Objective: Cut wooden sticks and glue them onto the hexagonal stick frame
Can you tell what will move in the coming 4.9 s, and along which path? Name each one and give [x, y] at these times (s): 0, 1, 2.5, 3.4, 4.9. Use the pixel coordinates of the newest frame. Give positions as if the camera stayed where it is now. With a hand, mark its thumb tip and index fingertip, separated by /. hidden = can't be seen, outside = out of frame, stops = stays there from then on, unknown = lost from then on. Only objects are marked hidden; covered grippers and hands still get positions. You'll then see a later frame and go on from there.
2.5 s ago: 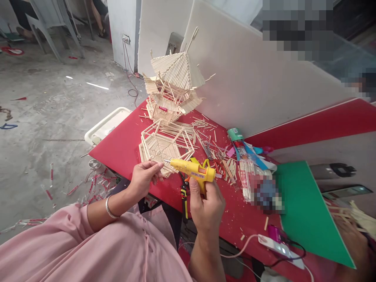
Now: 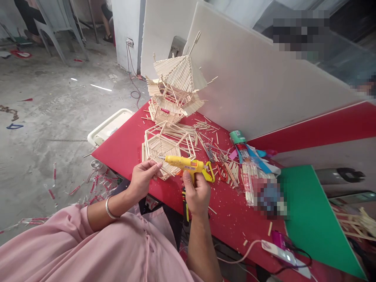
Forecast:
yellow hot glue gun: [190, 164] [189, 165] [228, 206] stops
thin wooden stick: [159, 161] [160, 162] [172, 185] [178, 193] [182, 189]
yellow and black utility knife: hidden hidden [206, 173] [202, 168] [200, 166]
left hand: [163, 163]/[158, 170] [163, 163]/[157, 170] [170, 181]/[164, 189] [183, 192]/[181, 190] [187, 188]/[184, 192]
right hand: [186, 171]/[184, 171] [185, 172]/[184, 172] [177, 192]/[177, 186] [202, 174]/[201, 171] [199, 170]/[201, 165]

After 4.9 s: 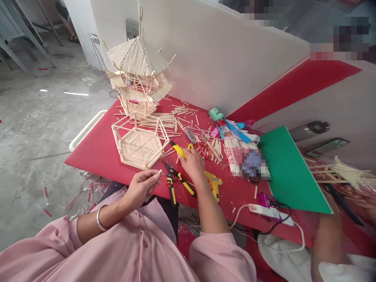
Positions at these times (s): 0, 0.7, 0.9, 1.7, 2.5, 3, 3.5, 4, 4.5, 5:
thin wooden stick: [157, 175] [146, 183] [140, 189] [130, 194] [113, 201] [115, 201] [116, 201] [115, 198] [118, 200] [123, 184]
yellow and black utility knife: [179, 150] [156, 200] [149, 204] [138, 207] [124, 210] [127, 207] [128, 208] [126, 210] [130, 210] [188, 156]
left hand: [161, 173]/[161, 178] [149, 185]/[149, 187] [142, 191]/[144, 192] [130, 195]/[132, 203] [114, 202]/[114, 211] [120, 198]/[120, 210] [121, 201]/[120, 211] [120, 198]/[120, 209] [123, 199]/[122, 210] [123, 186]/[127, 187]
right hand: [180, 154]/[183, 149] [155, 209]/[158, 196] [150, 211]/[153, 195] [143, 214]/[146, 196] [136, 217]/[134, 200] [135, 215]/[133, 200] [134, 217]/[134, 201] [135, 218]/[133, 202] [136, 216]/[135, 201] [185, 165]/[192, 154]

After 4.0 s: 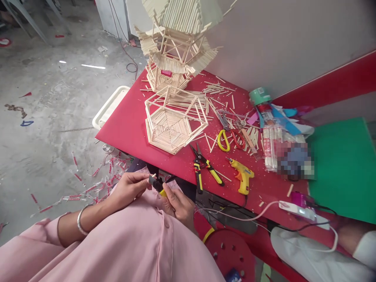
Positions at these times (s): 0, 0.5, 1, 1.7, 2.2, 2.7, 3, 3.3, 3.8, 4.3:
thin wooden stick: [149, 178] [152, 180] [158, 166] [172, 149] [172, 145] [174, 142] stops
yellow and black utility knife: [162, 190] [164, 191] [224, 143] [206, 121] stops
left hand: [156, 178]/[152, 188] [158, 180]/[155, 189] [161, 168]/[161, 169] [167, 136]/[164, 140] [167, 133]/[163, 139] [165, 131]/[162, 137] stops
right hand: [165, 198]/[165, 184] [166, 196]/[166, 183] [219, 153]/[228, 142] [178, 157]/[186, 147] [180, 149]/[187, 140] [181, 147]/[183, 141] stops

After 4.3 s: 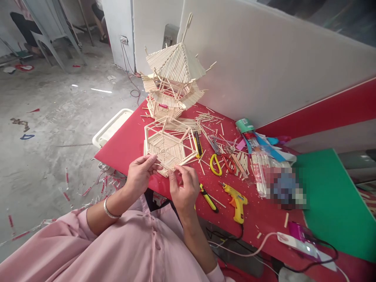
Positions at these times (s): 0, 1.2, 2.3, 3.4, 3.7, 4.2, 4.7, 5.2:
thin wooden stick: [165, 165] [165, 167] [179, 190] [183, 187] [185, 190] [185, 192] [186, 192] [165, 187]
black and yellow cutting pliers: [204, 193] [204, 193] [204, 193] [207, 204] [202, 207] [197, 209] [201, 203] [200, 199]
left hand: [157, 155]/[156, 160] [162, 159]/[158, 163] [180, 194]/[182, 194] [189, 191]/[185, 189] [191, 193]/[188, 194] [190, 195]/[190, 197] [192, 195]/[188, 194] [165, 170]/[158, 172]
right hand: [171, 171]/[173, 166] [171, 173]/[174, 165] [200, 148]/[203, 146] [200, 219]/[205, 199] [197, 223]/[202, 198] [195, 224]/[199, 200] [200, 219]/[204, 200] [168, 202]/[172, 192]

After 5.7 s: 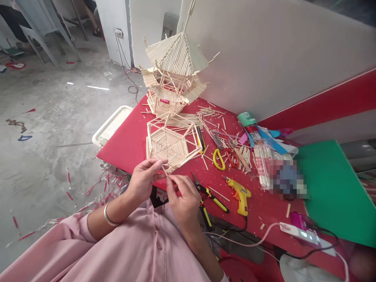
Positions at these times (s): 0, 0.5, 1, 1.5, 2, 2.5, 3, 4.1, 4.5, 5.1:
thin wooden stick: [165, 172] [167, 163] [169, 162] [170, 161] [170, 161] [169, 162] [169, 162] [170, 161] [171, 163] [171, 181]
left hand: [163, 161]/[159, 163] [163, 154]/[160, 161] [164, 153]/[160, 160] [164, 153]/[160, 158] [164, 152]/[160, 159] [163, 152]/[160, 159] [163, 152]/[160, 160] [164, 152]/[161, 160] [167, 155]/[163, 163] [169, 177]/[173, 180]
right hand: [171, 180]/[167, 177] [170, 171]/[176, 160] [174, 167]/[175, 161] [175, 167]/[176, 161] [175, 167]/[176, 161] [176, 167]/[176, 161] [176, 168]/[176, 162] [176, 168]/[179, 159] [177, 168]/[177, 160] [186, 184]/[182, 183]

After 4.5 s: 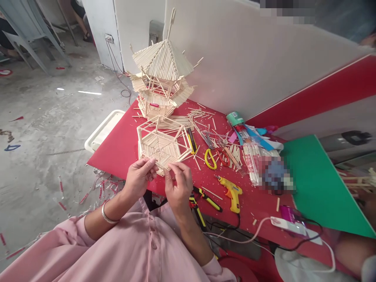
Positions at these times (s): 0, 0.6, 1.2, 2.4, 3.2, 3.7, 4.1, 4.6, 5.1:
thin wooden stick: [162, 166] [162, 184] [177, 192] [177, 190] [159, 203] [146, 209] [136, 202] [155, 199] [158, 177]
yellow and black utility knife: [192, 141] [192, 141] [192, 141] hidden [169, 217] [162, 220] [179, 209] [176, 201] [192, 181]
left hand: [157, 159]/[154, 167] [159, 181]/[164, 183] [184, 192]/[176, 199] [182, 190]/[180, 193] [161, 205]/[159, 216] [152, 210]/[144, 223] [138, 206]/[135, 213] [158, 200]/[152, 201] [159, 177]/[158, 179]
right hand: [168, 171]/[167, 163] [176, 186]/[173, 186] [204, 174]/[200, 168] unknown

